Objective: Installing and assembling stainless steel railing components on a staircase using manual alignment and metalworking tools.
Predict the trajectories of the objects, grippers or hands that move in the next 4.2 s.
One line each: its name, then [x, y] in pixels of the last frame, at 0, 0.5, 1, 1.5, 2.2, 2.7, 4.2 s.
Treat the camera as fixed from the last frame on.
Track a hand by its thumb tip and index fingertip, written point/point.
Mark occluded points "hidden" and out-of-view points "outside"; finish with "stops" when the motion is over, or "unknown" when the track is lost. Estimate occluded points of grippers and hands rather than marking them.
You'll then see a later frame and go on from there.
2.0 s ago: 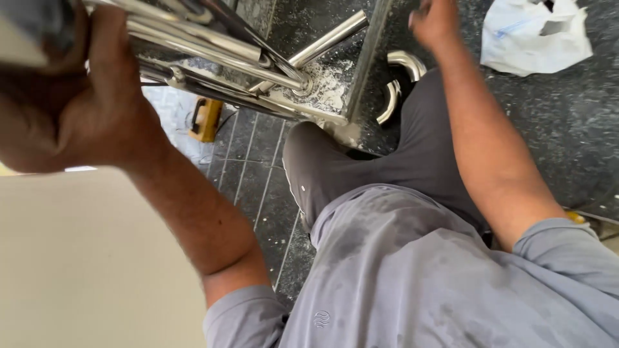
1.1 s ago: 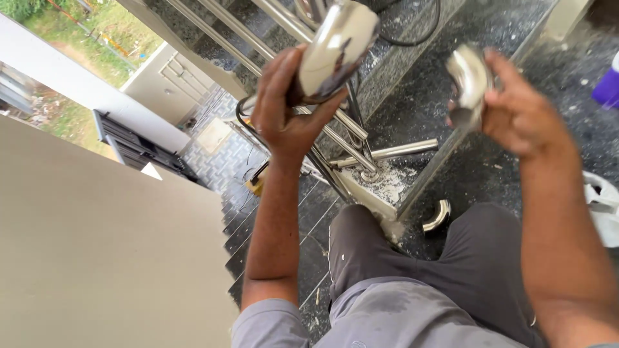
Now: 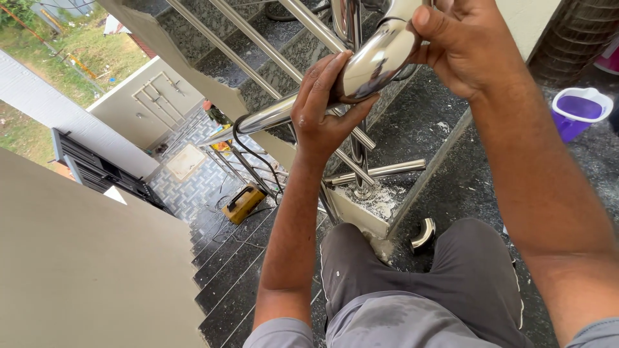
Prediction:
polished steel pipe elbow: [375, 62] [378, 66] [367, 70] [354, 75] [347, 74] [345, 80] [334, 197]
polished steel pipe elbow: [406, 9] [408, 15] [395, 18] [386, 21] [365, 28] [358, 39] [416, 42]
left hand: [376, 95]/[345, 56] [368, 94]/[343, 58] [360, 92]/[335, 63] [356, 94]/[326, 63] [370, 77]/[333, 38] [362, 80]/[340, 37] [355, 201]/[332, 179]
right hand: [421, 13]/outside [429, 32]/outside [415, 35]/outside [396, 46]/outside [372, 54]/[370, 16] [379, 46]/[361, 25] [443, 5]/[419, 10]

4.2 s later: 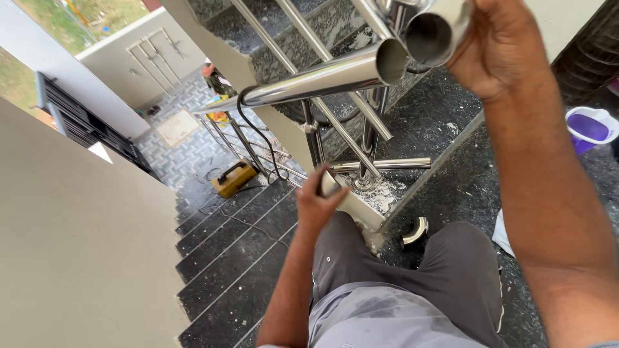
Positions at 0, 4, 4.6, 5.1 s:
polished steel pipe elbow: [329, 184] [400, 77] [411, 147] [416, 185]
polished steel pipe elbow: [438, 29] hidden [439, 78] [431, 138]
left hand: [350, 190]/[329, 166] [403, 115]/[375, 57] [412, 166]/[385, 127] [401, 202]/[399, 178]
right hand: outside [462, 25]/[434, 22] [463, 94]/[436, 56] [437, 162]/[434, 138]

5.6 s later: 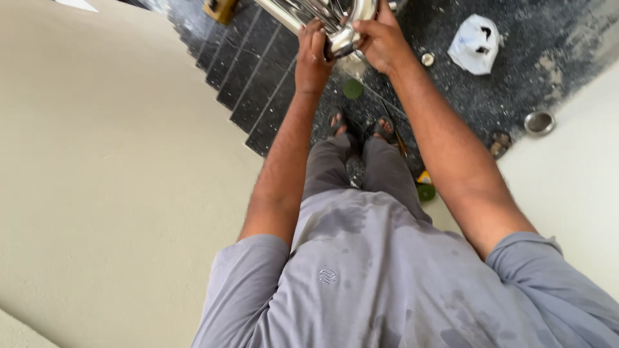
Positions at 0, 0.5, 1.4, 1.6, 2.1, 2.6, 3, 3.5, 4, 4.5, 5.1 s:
polished steel pipe elbow: [341, 42] [337, 40] [355, 70] [352, 86] [350, 111] [344, 114] hidden hidden hidden hidden [344, 114]
polished steel pipe elbow: [364, 10] [364, 31] [369, 33] [364, 40] [366, 49] [374, 56] [375, 57] [373, 64] stops
left hand: [337, 47]/[326, 33] [328, 62]/[306, 37] [337, 67]/[348, 71] [336, 79]/[343, 79] [346, 92]/[341, 90] [341, 90]/[339, 88] [349, 90]/[338, 58] [347, 85]/[342, 53] [347, 85]/[344, 52] [347, 87]/[342, 52] [346, 79]/[343, 44]
right hand: [355, 25]/outside [361, 25]/[362, 18] [371, 42]/[371, 18] [370, 46]/[372, 26] [363, 64]/[372, 31] [358, 68]/[376, 47] [351, 73]/[360, 55] [350, 83]/[356, 62] [328, 125]/[324, 92] [330, 88]/[317, 85] [341, 103]/[333, 98]

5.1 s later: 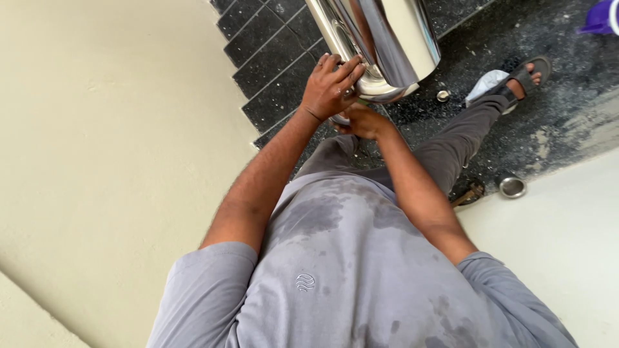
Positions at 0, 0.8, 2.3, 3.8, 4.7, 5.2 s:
polished steel pipe elbow: [340, 120] hidden [411, 59] hidden hidden hidden
polished steel pipe elbow: [385, 91] [390, 86] [386, 79] stops
left hand: [354, 92]/[364, 62] [359, 91]/[365, 64] [354, 62]/[365, 70] stops
right hand: [342, 109]/[336, 99] [415, 61]/[427, 33] [409, 54]/[425, 25] [382, 46]/[400, 26] [378, 48]/[392, 25] [380, 62]/[401, 18]

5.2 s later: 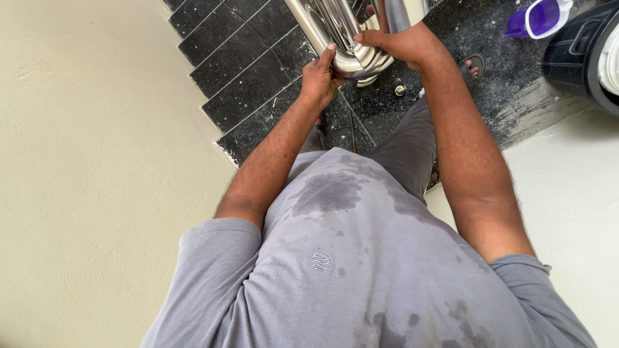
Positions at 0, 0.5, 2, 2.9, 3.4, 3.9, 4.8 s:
right hand: [359, 42]/[375, 3] [364, 47]/[382, 10] [369, 56]/[385, 29] [360, 44]/[364, 42] [364, 32]/[368, 28] unknown

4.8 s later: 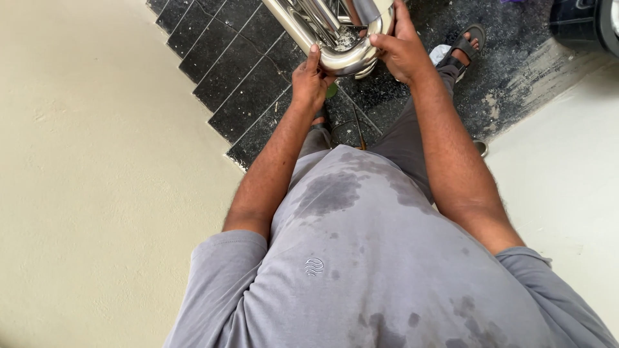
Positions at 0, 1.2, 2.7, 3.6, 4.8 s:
polished steel pipe elbow: [383, 23] [366, 17] [366, 13] [354, 11] [357, 15]
right hand: [372, 37]/outside [348, 32]/outside [345, 41]/outside [343, 40]/outside [347, 43]/[352, 18]

